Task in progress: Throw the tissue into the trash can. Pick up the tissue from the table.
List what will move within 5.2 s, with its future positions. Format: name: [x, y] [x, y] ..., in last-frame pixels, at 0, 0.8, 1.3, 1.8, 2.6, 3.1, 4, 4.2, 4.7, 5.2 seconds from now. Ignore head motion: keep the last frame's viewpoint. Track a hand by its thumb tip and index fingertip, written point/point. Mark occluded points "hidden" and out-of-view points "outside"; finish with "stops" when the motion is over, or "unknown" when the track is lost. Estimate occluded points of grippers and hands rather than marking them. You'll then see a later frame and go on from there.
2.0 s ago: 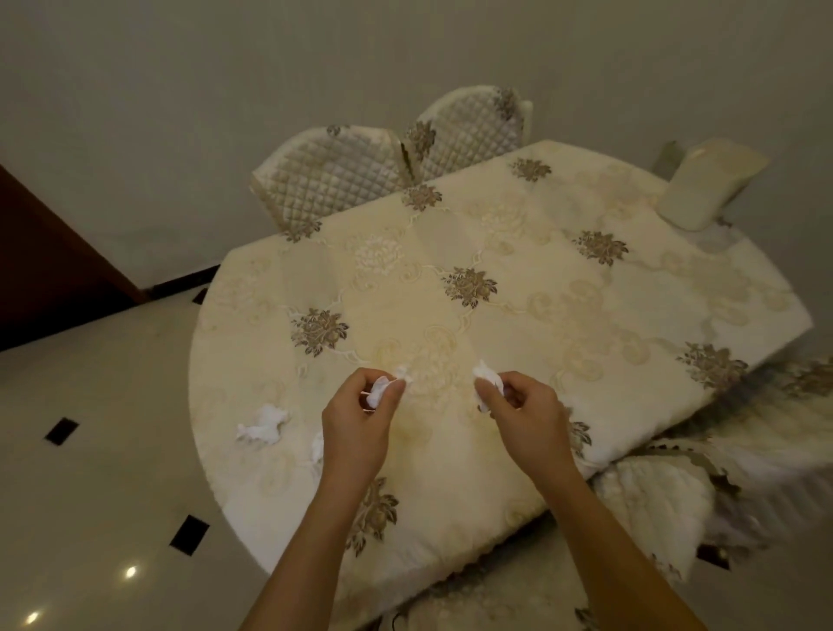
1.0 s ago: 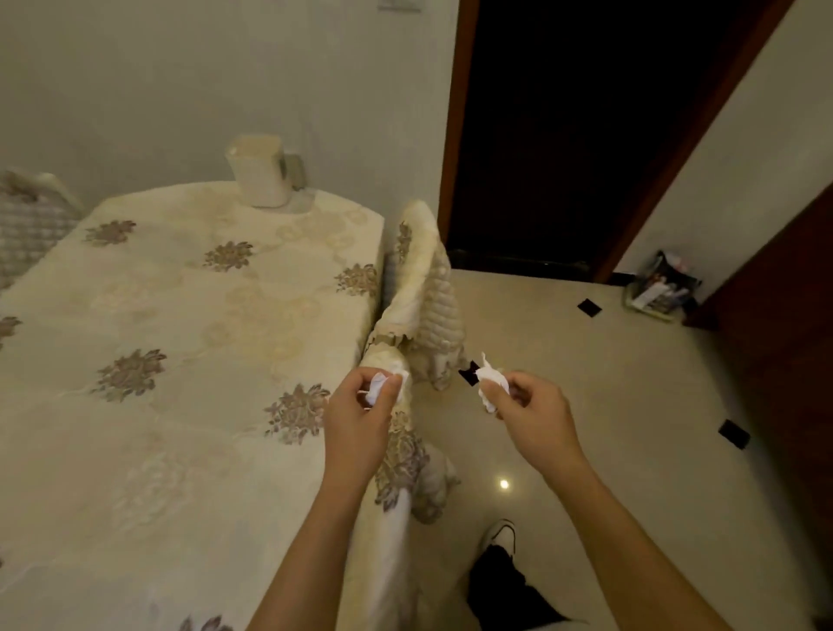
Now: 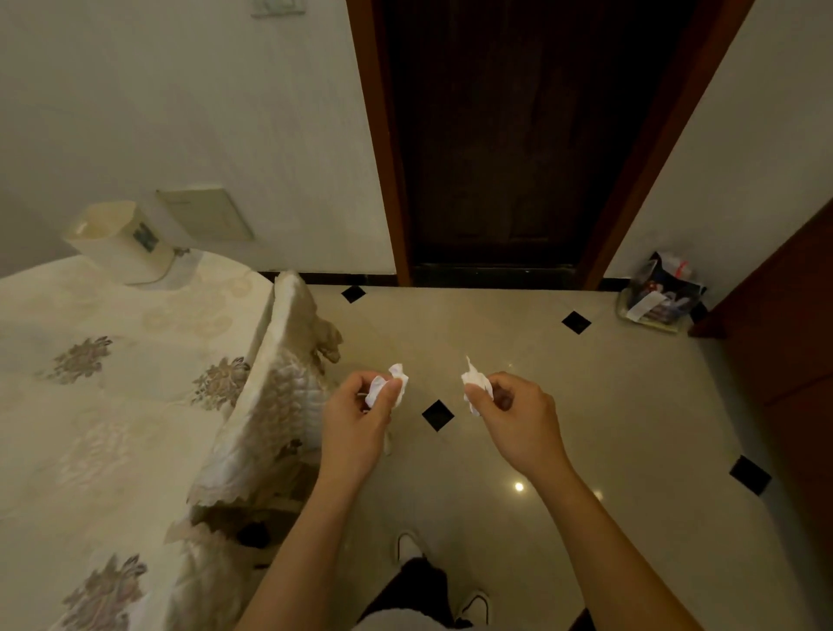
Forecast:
crumpled white tissue: [387, 386] [360, 201] [310, 175] [262, 125] [152, 124] [82, 145] [79, 209] hidden hidden hidden
crumpled white tissue: [476, 384] [417, 199] [354, 164] [301, 115] [182, 113] [113, 139] [68, 204] hidden hidden hidden
left hand: [394, 384]/[391, 393] [365, 198]/[364, 202] [315, 173]/[314, 176] [264, 121]/[267, 129] [153, 120]/[160, 126] [83, 142]/[88, 144] [79, 202]/[66, 216] [81, 213]/[65, 223] [104, 207]/[94, 222] [220, 170]/[233, 183]
right hand: [469, 386]/[472, 407] [410, 199]/[413, 209] [350, 166]/[352, 173] [298, 115]/[305, 124] [179, 114]/[190, 122] [111, 139]/[123, 146] [79, 200]/[64, 206] [77, 200]/[58, 206] [86, 205]/[65, 213] [192, 192]/[184, 201]

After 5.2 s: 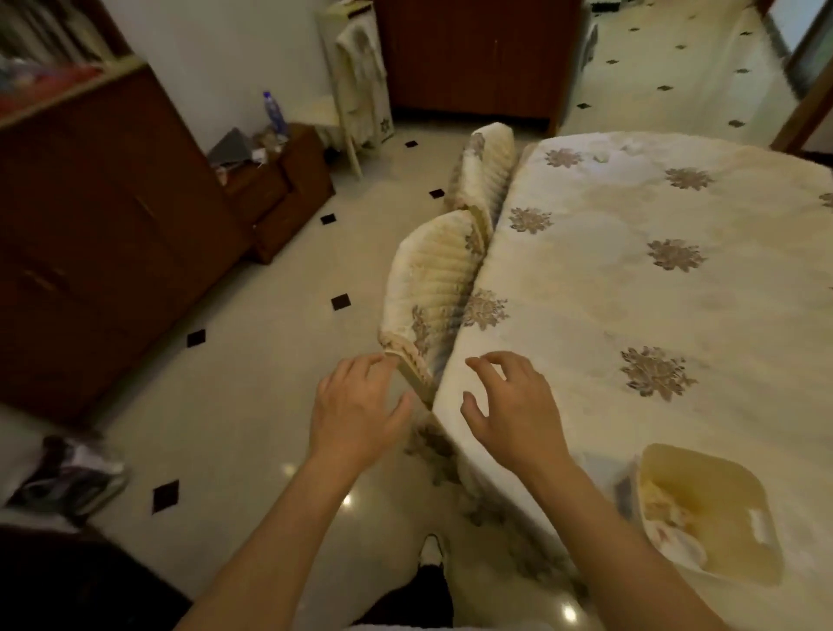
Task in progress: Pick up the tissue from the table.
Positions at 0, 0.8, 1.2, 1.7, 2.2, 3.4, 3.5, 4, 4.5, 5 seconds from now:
left hand: [408, 393]/[393, 365] [240, 321]/[231, 304] [220, 271]/[214, 258] [261, 200]/[257, 192] [311, 143]/[309, 138] [400, 72]/[402, 67] [414, 66]/[416, 62] [476, 48]/[479, 44] [530, 30]/[536, 28] [590, 16]/[599, 14]
right hand: [469, 399]/[473, 370] [295, 314]/[300, 291] [274, 267]/[279, 250] [296, 203]/[301, 190] [340, 156]/[346, 147] [418, 84]/[426, 79] [431, 78]/[440, 74] [490, 59]/[499, 55] [542, 44]/[551, 42] [589, 38]/[601, 36]

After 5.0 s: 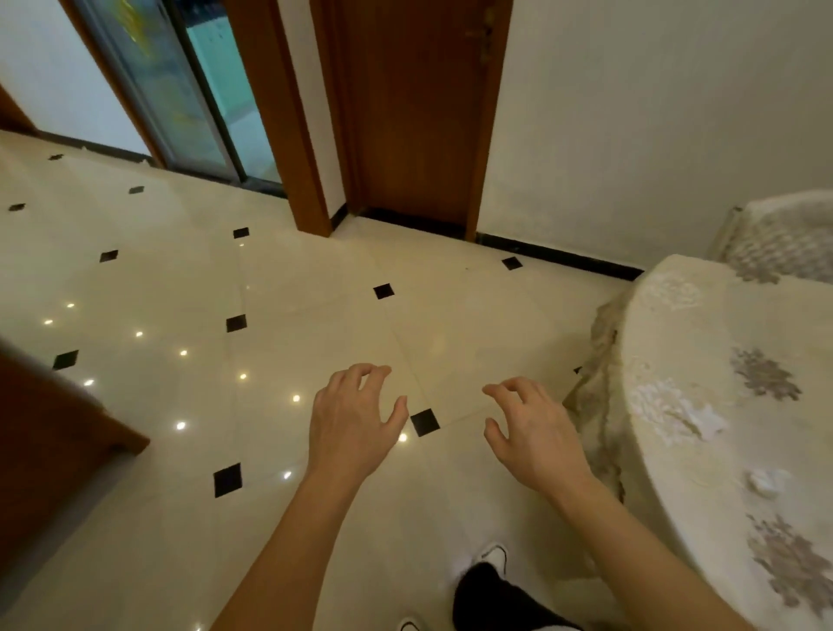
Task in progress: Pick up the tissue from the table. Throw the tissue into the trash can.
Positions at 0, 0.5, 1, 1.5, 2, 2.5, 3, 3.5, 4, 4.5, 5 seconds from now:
crumpled white tissue: [705, 422] [705, 422] [705, 422] [705, 422] [705, 422] [712, 420] [808, 352] outside outside outside outside
crumpled white tissue: [764, 483] [764, 483] [764, 483] [764, 483] [776, 487] [757, 473] outside outside outside outside outside
left hand: [398, 400]/[384, 373] [522, 284]/[515, 268] [659, 270]/[658, 259] [723, 351]/[732, 345] [712, 418]/[735, 408] [713, 420]/[713, 420] [803, 353]/[794, 353] outside outside outside outside
right hand: [492, 427]/[490, 396] [576, 311]/[579, 294] [711, 309]/[721, 299] [793, 450]/[812, 451] [775, 479]/[811, 476] [772, 454]/[762, 465] outside outside outside outside outside

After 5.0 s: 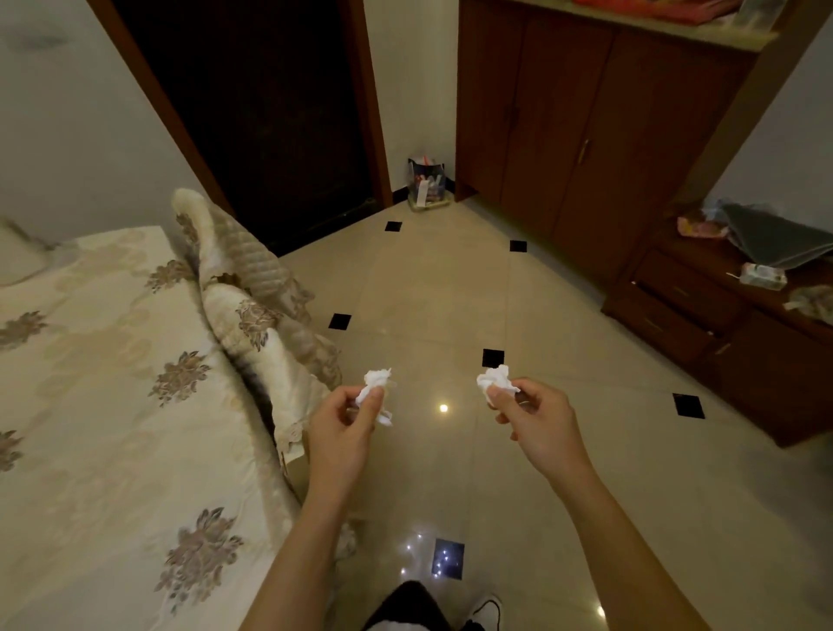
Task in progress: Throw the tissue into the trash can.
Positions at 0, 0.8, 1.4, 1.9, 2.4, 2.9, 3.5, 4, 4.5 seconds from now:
crumpled white tissue: [375, 388] [352, 222] [315, 162] [293, 120] [242, 120] [169, 113] [95, 114] [44, 126] outside
crumpled white tissue: [496, 383] [422, 222] [371, 163] [337, 122] [282, 121] [209, 112] [130, 109] [67, 129] outside
left hand: [378, 389]/[381, 402] [355, 222]/[357, 235] [315, 158]/[320, 172] [294, 117]/[299, 125] [242, 118]/[249, 124] [168, 110]/[175, 116] [95, 110]/[104, 120] [46, 124]/[53, 128] outside
right hand: [491, 391]/[490, 397] [418, 218]/[418, 226] [368, 158]/[369, 164] [336, 113]/[340, 123] [280, 114]/[281, 118] [205, 106]/[206, 108] [126, 101]/[134, 107] [64, 118]/[74, 125] outside

